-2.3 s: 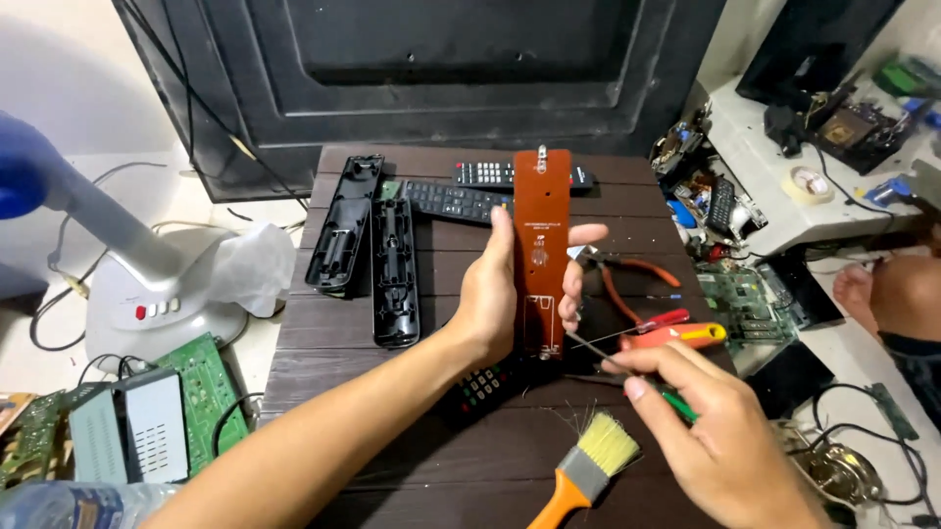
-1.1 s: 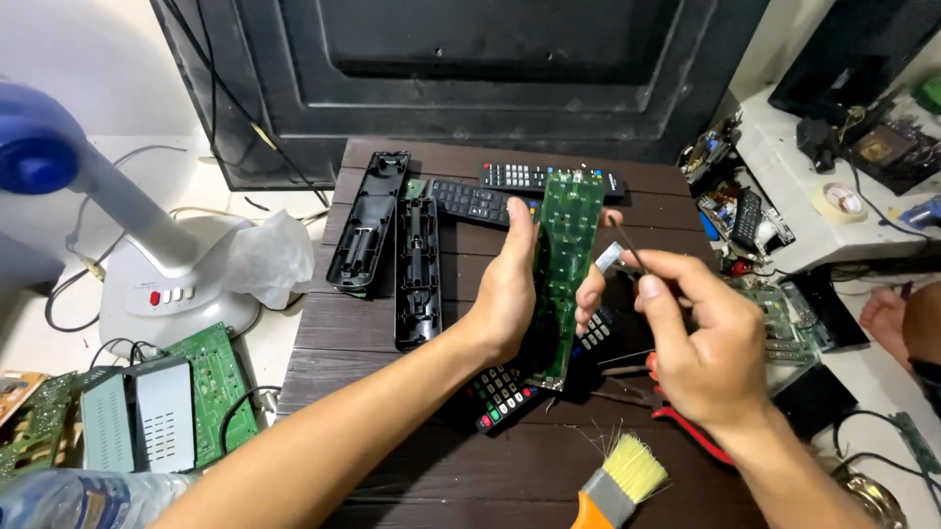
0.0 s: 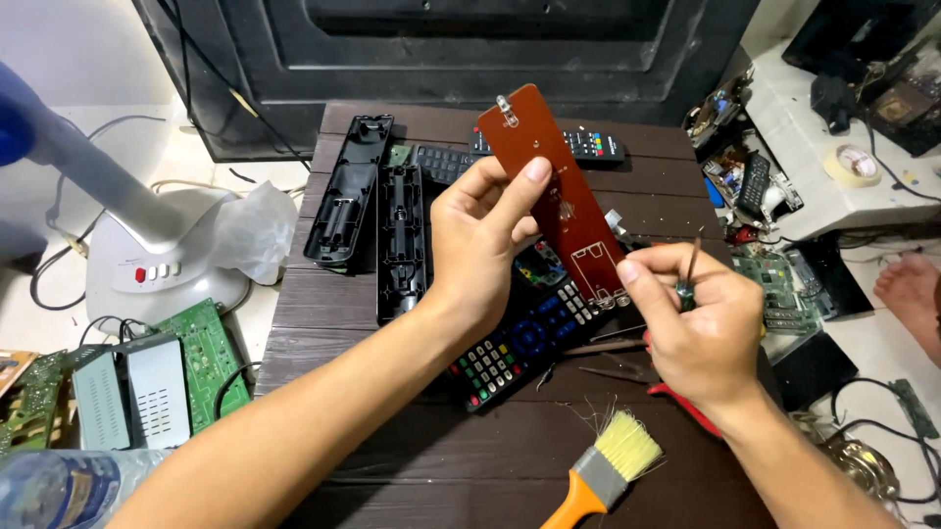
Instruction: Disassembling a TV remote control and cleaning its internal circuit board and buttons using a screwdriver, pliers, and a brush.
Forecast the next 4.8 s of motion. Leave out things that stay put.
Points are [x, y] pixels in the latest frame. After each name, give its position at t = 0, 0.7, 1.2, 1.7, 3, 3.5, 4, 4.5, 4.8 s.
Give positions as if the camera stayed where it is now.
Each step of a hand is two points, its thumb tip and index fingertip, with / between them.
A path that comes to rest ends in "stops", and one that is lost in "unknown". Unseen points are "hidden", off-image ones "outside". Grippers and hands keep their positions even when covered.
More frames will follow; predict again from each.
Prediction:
brown and green remote circuit board: [556, 198] [543, 203] [518, 207] [567, 230] [556, 223] [562, 214] [566, 214] [577, 241] [594, 257]
green-handled screwdriver: [687, 287] [651, 330] [591, 385] [678, 292] [643, 270] [643, 276] [624, 256] [697, 276] [677, 265]
left hand: [544, 166]/[543, 168] [476, 165]/[558, 122] [475, 161]/[535, 110] [551, 169]/[604, 126] [564, 245]/[559, 190] [574, 229]/[564, 205] [583, 222]/[579, 205] [595, 240]/[589, 228] [607, 263]/[604, 245]
right hand: [630, 271]/[625, 271] [607, 286]/[609, 280] [556, 338]/[564, 312] [658, 279]/[665, 256] [632, 268]/[618, 226] [627, 268]/[616, 230] [623, 269]/[607, 243] [653, 259]/[650, 269] [645, 261]/[633, 258]

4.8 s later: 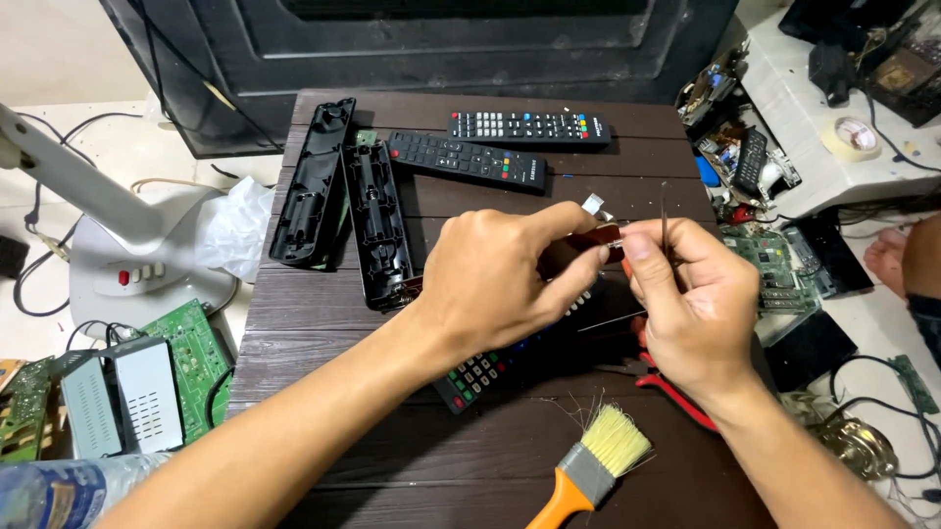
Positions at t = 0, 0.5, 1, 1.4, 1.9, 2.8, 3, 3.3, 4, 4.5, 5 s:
brown and green remote circuit board: [576, 244] [581, 234] [583, 228] [581, 226] [585, 223] [598, 197] [596, 215] [594, 224] [593, 274] [590, 246] [587, 234]
green-handled screwdriver: [666, 250] [662, 246] [671, 266] [666, 269] [657, 280] [675, 237] [665, 241] [662, 244] [650, 284] [628, 307] [608, 328]
left hand: [588, 251]/[585, 232] [579, 250]/[584, 220] [570, 242]/[573, 231] [572, 237]/[572, 226] [577, 233]/[578, 217] [581, 223]/[618, 178] [586, 243]/[619, 197] [590, 264]/[605, 210] [596, 314]/[629, 232] [588, 245]/[585, 226] [578, 237]/[569, 216]
right hand: [631, 246]/[619, 244] [628, 249]/[622, 230] [625, 248]/[631, 227] [619, 250]/[638, 214] [613, 253]/[624, 234] [662, 249]/[654, 235] [658, 253]/[644, 255] [654, 256]/[640, 262] [649, 274]/[644, 271] [582, 283]/[569, 256] [574, 308]/[579, 273]

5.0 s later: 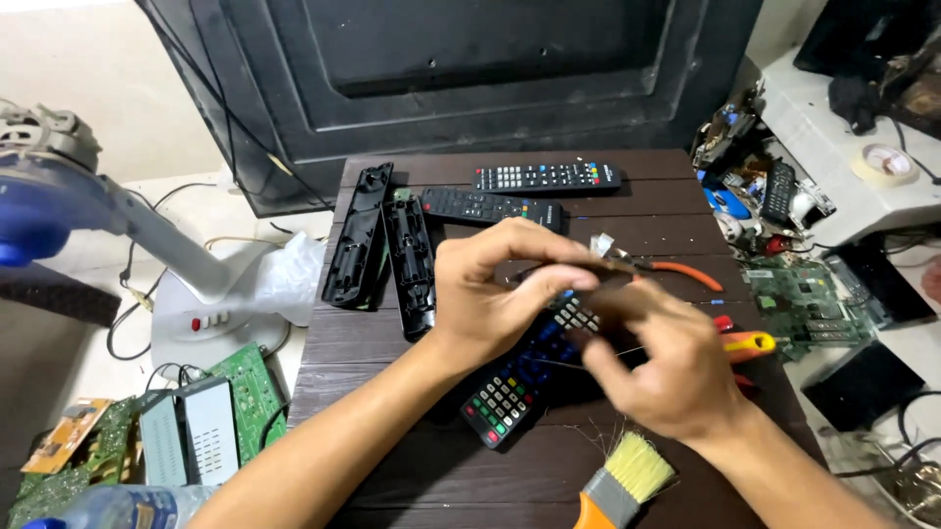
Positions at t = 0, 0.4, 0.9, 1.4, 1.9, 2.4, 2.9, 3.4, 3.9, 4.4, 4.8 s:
brown and green remote circuit board: [595, 275] [614, 304] [620, 313] [618, 316] [603, 284] [587, 270] [558, 252] [571, 252] stops
green-handled screwdriver: [623, 361] [610, 377] stops
left hand: [585, 278]/[575, 260] [614, 319]/[611, 305] [624, 319]/[621, 305] [624, 322]/[633, 311] [595, 287]/[602, 272] [587, 255]/[580, 231] [542, 212]/[541, 179] [554, 226]/[563, 203] [554, 228]/[561, 208] [569, 244]/[564, 207] [568, 246]/[563, 208]
right hand: [590, 342]/[593, 309] [632, 330]/[635, 278] [638, 323]/[656, 298] [646, 313]/[660, 308] [612, 315]/[617, 287] [595, 299]/[588, 295] [593, 315]/[593, 317] [604, 304]/[591, 312] [603, 308]/[593, 313] [596, 308]/[583, 306] [607, 303]/[583, 306]

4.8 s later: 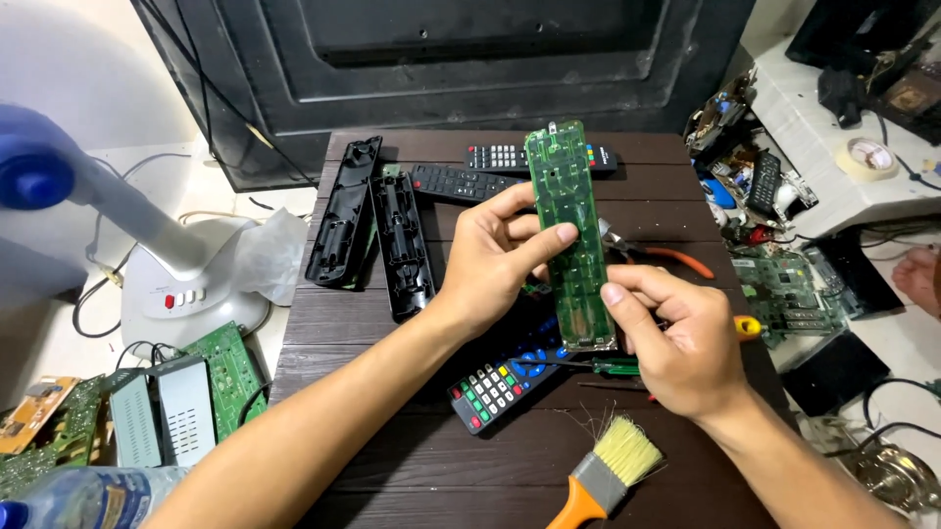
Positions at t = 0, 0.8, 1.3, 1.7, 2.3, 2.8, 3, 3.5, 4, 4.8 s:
brown and green remote circuit board: [570, 238] [557, 235] [541, 246] [536, 247] [533, 219] [506, 207] [509, 209] [491, 211] [500, 197] [767, 15]
black remote front shell with keypad: [528, 292] [528, 292] [528, 292] [528, 292] [528, 292] [528, 292] [528, 292] [528, 292] [528, 292] [501, 299]
left hand: [572, 229]/[567, 190] [538, 208]/[592, 223] [514, 203]/[565, 207] [511, 204]/[564, 229] [527, 205]/[548, 180] [510, 200]/[528, 202] [515, 197]/[526, 165] [484, 186]/[496, 160] [523, 208]/[519, 162] [508, 306]/[498, 275]
right hand: [609, 289]/[584, 291] [557, 328]/[568, 281] [554, 335]/[556, 293] [551, 352]/[540, 336] [590, 309]/[581, 290] [781, 183]/[773, 155] outside outside [668, 123]/[659, 69] [762, 19]/outside

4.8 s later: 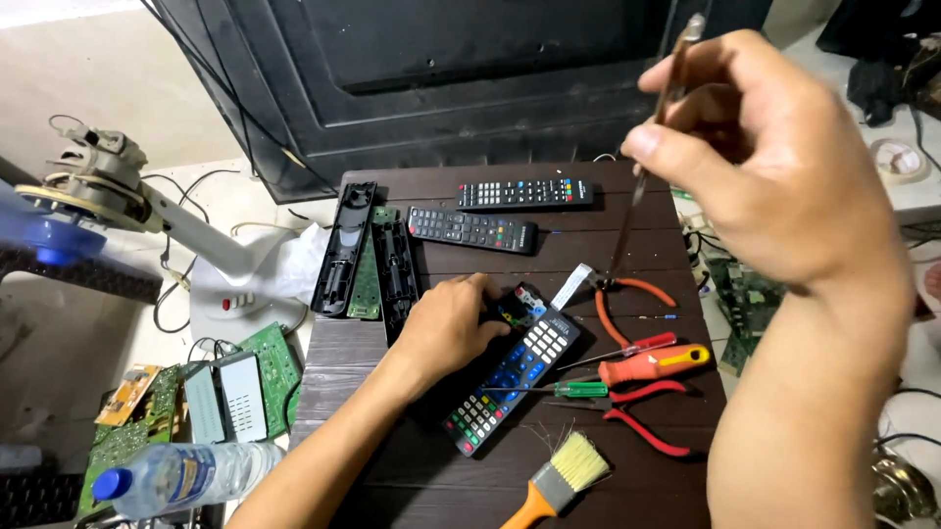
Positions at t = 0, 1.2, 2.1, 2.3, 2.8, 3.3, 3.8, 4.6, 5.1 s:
brown and green remote circuit board: [651, 147] [651, 151] [646, 141] [651, 136] [649, 140] [646, 144] [643, 158] [626, 178] [616, 204]
black remote front shell with keypad: [493, 326] [452, 297] [509, 290] [508, 295] [508, 295] [508, 295] [507, 305] [485, 294] [491, 287]
remote with blue and white buttons: [512, 381] [512, 381] [512, 381] [538, 360] [520, 377] [537, 389] [531, 384] stops
left hand: [497, 333]/[491, 305] [454, 228]/[492, 249] [541, 333]/[509, 312] [568, 379]/[528, 320] [561, 360]/[527, 335] [552, 332]/[547, 307] [516, 329]/[499, 282] [479, 253]/[510, 240] [503, 261]/[506, 239]
right hand: [646, 152]/[652, 99] [646, 151]/[658, 90] [636, 155]/[658, 93] [638, 156]/[663, 94] [635, 160]/[658, 93] [632, 156]/[652, 86] [630, 168]/[645, 106] [614, 195]/[619, 121] [608, 214]/[604, 167]

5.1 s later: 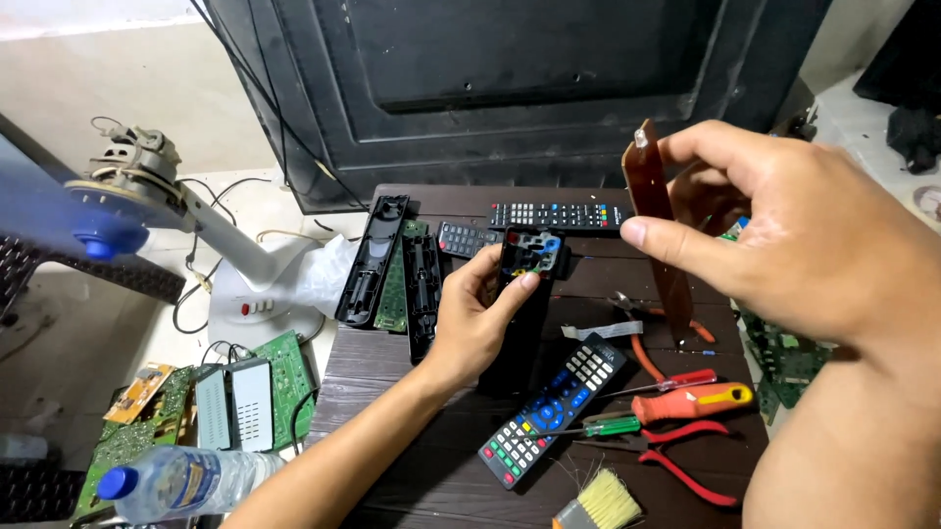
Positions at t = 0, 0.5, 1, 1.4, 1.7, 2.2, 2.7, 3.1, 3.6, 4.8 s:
brown and green remote circuit board: [659, 232] [658, 239] [657, 247] [583, 293] [565, 274] [587, 231] [543, 257] [526, 297] stops
black remote front shell with keypad: [518, 309] [514, 309] [518, 306] [522, 308] [527, 311] [527, 314] [516, 324] [505, 325] [507, 325] [522, 316]
left hand: [532, 283]/[536, 261] [527, 277]/[534, 255] [505, 291]/[537, 250] [510, 262]/[534, 239] [515, 266]/[531, 235] [487, 252]/[548, 246] [481, 251]/[546, 244] [474, 247]/[543, 242] [493, 256]/[538, 250] [528, 283]/[548, 250]
right hand: [651, 242]/[647, 195] [650, 242]/[645, 188] [648, 247]/[640, 195] [566, 250]/[591, 183] [549, 237]/[579, 173] [583, 204]/[602, 128] [551, 211]/[565, 166] [541, 236]/[534, 229] [544, 235]/[536, 230] [552, 244]/[548, 227]

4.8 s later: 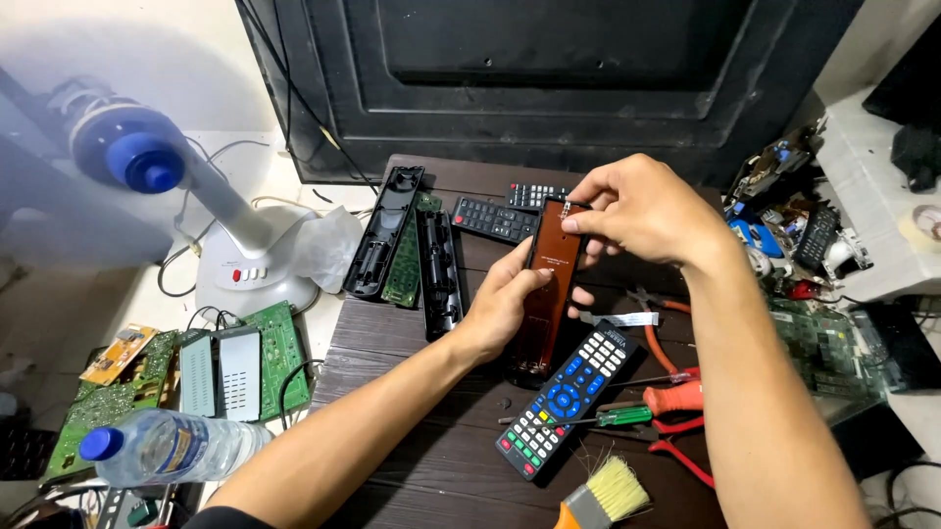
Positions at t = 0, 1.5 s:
brown and green remote circuit board: [550, 287] [566, 254]
black remote front shell with keypad: [538, 301] [556, 269]
left hand: [548, 268]/[570, 235] [568, 265]/[578, 257]
right hand: [577, 228]/[572, 212] [595, 175]/[587, 173]

